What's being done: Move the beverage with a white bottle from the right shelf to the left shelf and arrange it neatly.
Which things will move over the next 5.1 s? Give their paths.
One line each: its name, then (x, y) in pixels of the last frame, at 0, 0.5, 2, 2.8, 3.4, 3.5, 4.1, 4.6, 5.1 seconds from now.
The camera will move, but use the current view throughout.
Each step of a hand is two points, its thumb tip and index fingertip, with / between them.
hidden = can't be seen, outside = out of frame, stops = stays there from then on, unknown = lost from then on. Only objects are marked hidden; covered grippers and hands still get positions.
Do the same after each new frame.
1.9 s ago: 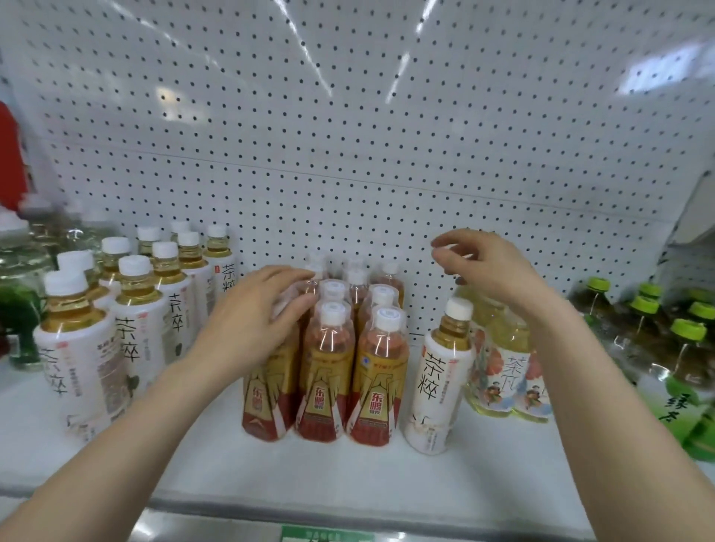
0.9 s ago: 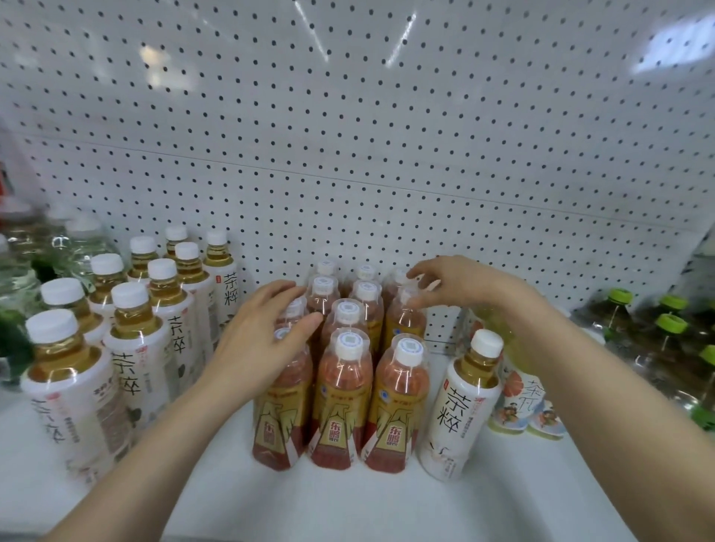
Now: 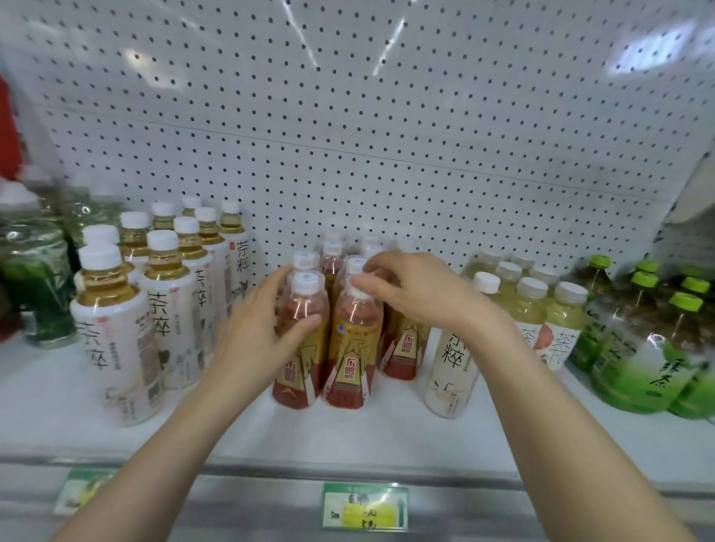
white-label tea bottle: (458, 360) (458, 360) (458, 360) (458, 360) (485, 356) (481, 358) (143, 339) (164, 358) (143, 344)
white-label tea bottle: (117, 338) (117, 338) (117, 338) (117, 338) (117, 338) (117, 338) (117, 338) (109, 326) (80, 336)
red and gold drink bottle: (299, 341) (333, 302) stops
red and gold drink bottle: (353, 344) (362, 347) (364, 351) (390, 348) (384, 342) stops
red and gold drink bottle: (404, 341) (406, 352) (414, 351) (433, 351) stops
left hand: (321, 316)/(295, 265) (384, 336)/(355, 280) (385, 321)/(374, 274) (423, 316)/(385, 281) (387, 342)/(375, 281) (360, 342)/(354, 286) outside (92, 330)/(75, 264) (73, 335)/(51, 266)
right hand: (355, 281)/(364, 262) (405, 320)/(415, 282) (418, 322)/(418, 270) (438, 323)/(443, 266) (490, 308)/(496, 297) (480, 305)/(484, 296) (53, 246)/(76, 251) (109, 291)/(129, 280) (104, 284)/(150, 256)

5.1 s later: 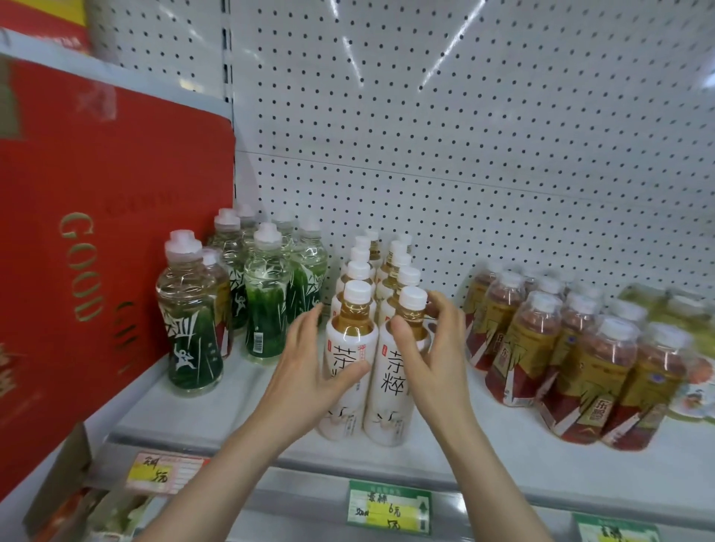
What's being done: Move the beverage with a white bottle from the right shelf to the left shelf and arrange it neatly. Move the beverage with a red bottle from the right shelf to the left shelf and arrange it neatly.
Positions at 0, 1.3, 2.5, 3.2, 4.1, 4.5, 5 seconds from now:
white-label tea bottle: (394, 369) (400, 359) (407, 377) (469, 388) (428, 365) stops
red and gold drink bottle: (219, 302) (203, 300) (533, 399) (548, 388) (534, 383) (550, 390) (553, 382)
green sports drink bottle: (190, 315) (151, 337) (185, 323) stops
left hand: (369, 362)/(329, 299) (172, 334)/(122, 297) (416, 346)/(415, 301) (472, 367)/(457, 316) (457, 369)/(404, 312) (566, 345)/(529, 293) (587, 361)/(547, 300)
right hand: (399, 319)/(417, 293) (186, 296)/(221, 256) (521, 388)/(564, 343) (539, 381)/(567, 337) (526, 375)/(557, 336) (605, 327)/(612, 297) (610, 353)/(611, 308)

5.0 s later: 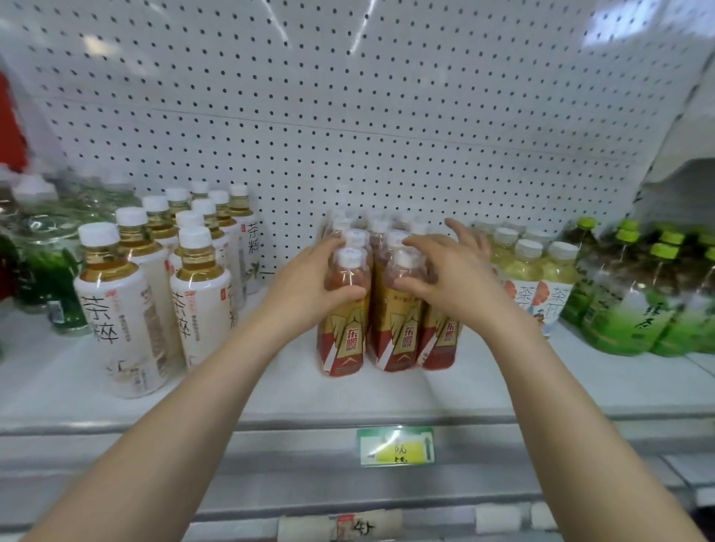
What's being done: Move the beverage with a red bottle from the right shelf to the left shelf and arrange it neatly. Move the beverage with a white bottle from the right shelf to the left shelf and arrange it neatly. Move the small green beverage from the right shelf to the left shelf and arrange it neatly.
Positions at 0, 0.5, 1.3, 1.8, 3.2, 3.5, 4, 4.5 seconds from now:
white-label tea bottle: (202, 307) (202, 307) (188, 318) (194, 318) (223, 327) stops
white-label tea bottle: (120, 313) (120, 313) (127, 317) (130, 317) (142, 319) stops
red and gold drink bottle: (398, 313) (401, 309) (373, 303) stops
green sports drink bottle: (54, 259) (54, 259) (54, 259) (54, 259) (22, 257) (25, 242) (13, 233) outside
green sports drink bottle: (75, 229) (75, 229) (75, 229) (75, 229) (75, 229) (75, 229) (96, 230) (7, 210)
left hand: (367, 288)/(343, 235) (366, 292)/(345, 236) (109, 259)/(113, 214) (108, 260)/(113, 211) outside outside outside outside
right hand: (394, 278)/(405, 238) (399, 275)/(416, 241) (131, 240)/(178, 234) (163, 245)/(150, 231) (17, 207)/(13, 191) (7, 196)/(32, 183) (103, 205)/(107, 188) (16, 167)/(22, 150)

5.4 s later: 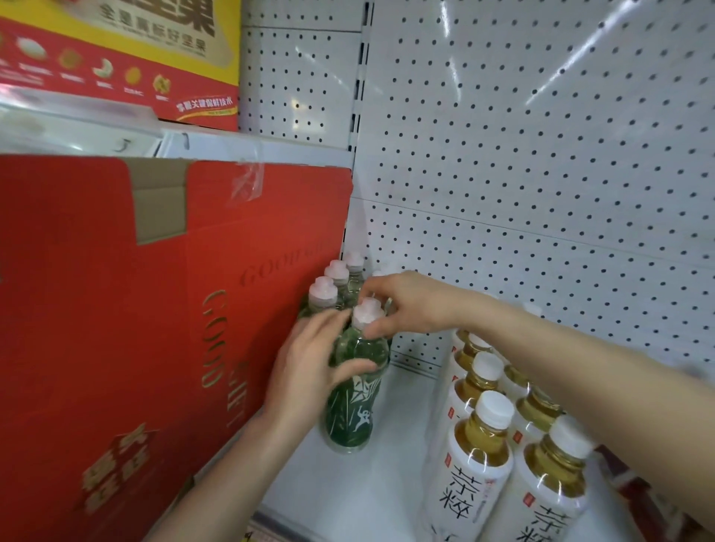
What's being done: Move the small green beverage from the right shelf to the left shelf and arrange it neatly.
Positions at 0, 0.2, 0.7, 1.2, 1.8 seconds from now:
white-label tea bottle: (542, 497) (542, 497) (542, 497) (542, 497) (524, 492)
green sports drink bottle: (320, 302) (317, 354) (321, 360) (320, 373) (319, 381)
green sports drink bottle: (355, 378) (360, 366) (367, 367) (367, 376) (366, 390)
left hand: (377, 360)/(353, 316) (320, 307)/(312, 263) (333, 301)/(332, 271) (335, 301)/(332, 267) (506, 451)/(504, 388)
right hand: (363, 335)/(361, 306) (362, 323)/(365, 295) (360, 322)/(373, 300) (372, 307)/(376, 271) (531, 428)/(538, 408)

